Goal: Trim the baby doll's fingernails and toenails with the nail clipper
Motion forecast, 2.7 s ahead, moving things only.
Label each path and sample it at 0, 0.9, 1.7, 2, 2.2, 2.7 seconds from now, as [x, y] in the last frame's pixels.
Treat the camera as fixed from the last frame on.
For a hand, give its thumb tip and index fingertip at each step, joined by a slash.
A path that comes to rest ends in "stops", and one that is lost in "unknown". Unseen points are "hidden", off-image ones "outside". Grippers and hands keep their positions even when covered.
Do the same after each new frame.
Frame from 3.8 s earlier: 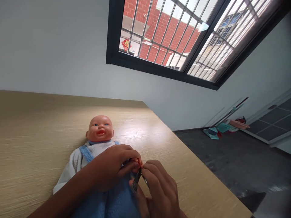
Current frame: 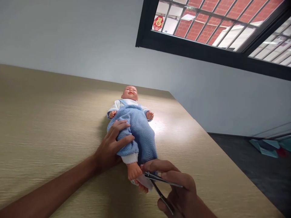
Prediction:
metal nail clipper: [160, 186] [146, 193] [157, 167] [160, 171] [156, 188] [150, 188]
left hand: [130, 146]/[134, 140] [130, 147]/[134, 141] [132, 167]/[136, 151] [135, 166]/[137, 148] stops
right hand: [162, 203]/[164, 177] [150, 186]/[136, 172] [157, 177]/[157, 163] [161, 180]/[162, 166] [156, 193]/[155, 183] [152, 184]/[145, 178]

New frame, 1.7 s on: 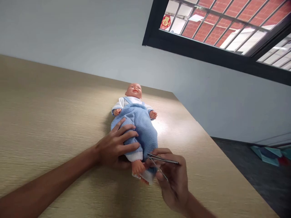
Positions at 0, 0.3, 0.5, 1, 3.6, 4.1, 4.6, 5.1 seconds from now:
baby doll in blue overalls: [135, 124] [135, 124] [135, 123] [135, 122] [144, 137] [137, 122] [133, 123] [134, 123]
metal nail clipper: [160, 163] [164, 166] [159, 182] [154, 182] [149, 187] [146, 186] [143, 184] [156, 180]
left hand: [135, 163]/[139, 147] [138, 161]/[140, 144] [138, 161]/[141, 143] [139, 163]/[140, 143] [151, 215]/[148, 196] [134, 163]/[138, 141] [135, 162]/[139, 143] [141, 161]/[144, 149]
right hand: [160, 172]/[160, 159] [164, 175]/[166, 162] [158, 187]/[158, 177] [155, 179]/[150, 172] [154, 187]/[149, 181] [154, 189]/[145, 181] [147, 182]/[140, 189] [153, 181]/[155, 176]

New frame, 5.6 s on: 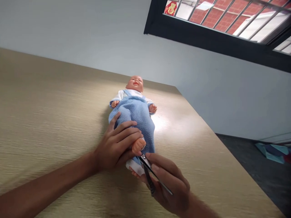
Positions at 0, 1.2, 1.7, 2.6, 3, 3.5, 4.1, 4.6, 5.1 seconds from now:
baby doll in blue overalls: [134, 116] [133, 117] [138, 115] [144, 112] [147, 112] [147, 112] [146, 112] [146, 112] [144, 113]
metal nail clipper: [151, 173] [154, 173] [175, 144] [175, 179] [166, 188] [162, 187] [169, 184] [167, 181] [162, 181]
left hand: [141, 148]/[144, 139] [138, 147]/[145, 139] [136, 163]/[129, 164] [139, 154]/[148, 146] [145, 160]/[152, 155] [145, 161]/[152, 154] [146, 162]/[152, 154] [147, 162]/[153, 159] [148, 164]/[153, 161]
right hand: [148, 173]/[147, 169] [149, 168]/[151, 166] [167, 147]/[173, 138] [166, 181]/[178, 169] [162, 199]/[163, 182] [163, 194]/[159, 181] [160, 189]/[165, 178] [163, 191]/[161, 174] [157, 182]/[156, 180]

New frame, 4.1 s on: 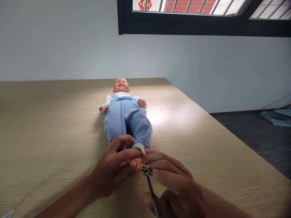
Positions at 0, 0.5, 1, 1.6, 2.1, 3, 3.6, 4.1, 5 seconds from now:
baby doll in blue overalls: [126, 116] [123, 117] [124, 118] [120, 118] [118, 118] [113, 120] [110, 120] stops
metal nail clipper: [154, 187] [151, 184] [149, 184] [145, 183] [145, 178] [139, 191] [133, 190] [129, 182] [140, 158]
left hand: [138, 165]/[143, 156] [138, 166]/[144, 161] [139, 167]/[146, 162] [140, 169]/[147, 161] [140, 168]/[146, 160] [139, 166]/[146, 162] [137, 166]/[145, 162] [136, 164]/[142, 159] [133, 165]/[139, 158]
right hand: [146, 194]/[149, 181] [148, 196]/[145, 177] [144, 186]/[144, 184] [140, 189]/[143, 179] [139, 181]/[143, 179] [134, 191]/[136, 189] [136, 178]/[129, 187] [130, 177]/[129, 176] [133, 165]/[135, 165]

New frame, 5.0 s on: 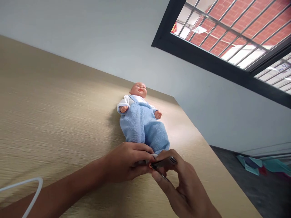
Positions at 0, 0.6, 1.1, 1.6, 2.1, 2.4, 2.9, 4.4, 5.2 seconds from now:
baby doll in blue overalls: [142, 120] [140, 121] [144, 124] [152, 141] [140, 138] [139, 135] [137, 135] [137, 142] [137, 143]
metal nail clipper: [163, 165] [152, 154] [186, 132] [170, 152] [158, 144] [151, 113] [143, 112] [138, 122] [139, 124]
left hand: [153, 170]/[157, 165] [152, 169]/[157, 170] [144, 175]/[155, 181] outside/[176, 204] [134, 122]/[132, 124] [129, 140]/[132, 126] [135, 123]/[135, 115] [136, 125]/[133, 123] [132, 123]/[135, 120]
right hand: [154, 170]/[157, 170] [146, 159]/[157, 168] [182, 130]/[180, 133] [165, 156]/[165, 153] [154, 152]/[160, 152] [149, 117]/[147, 118] [140, 113]/[139, 114] [136, 124]/[136, 124] [141, 126]/[133, 125]

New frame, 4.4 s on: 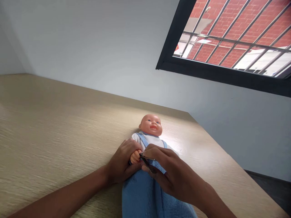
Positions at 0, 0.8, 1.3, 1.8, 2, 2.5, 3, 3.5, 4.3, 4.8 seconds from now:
baby doll in blue overalls: [150, 185] [151, 186] [151, 190] [152, 189] [153, 190] stops
metal nail clipper: [148, 162] [151, 166] [143, 167] [154, 157] [156, 157] [153, 169] [151, 169] [149, 170] [150, 173] [147, 175]
left hand: [147, 165]/[143, 157] [142, 160]/[145, 155] [141, 160]/[145, 156] [142, 160]/[144, 156] [143, 161]/[145, 157] [142, 162]/[144, 156] stops
right hand: [146, 164]/[146, 165] [152, 168]/[143, 168] [154, 169]/[139, 171] [154, 170]/[152, 155] [157, 166]/[151, 141] [161, 174]/[151, 159] [159, 175]/[145, 168] [157, 176]/[149, 182] [165, 177]/[150, 173] [155, 178]/[153, 186]

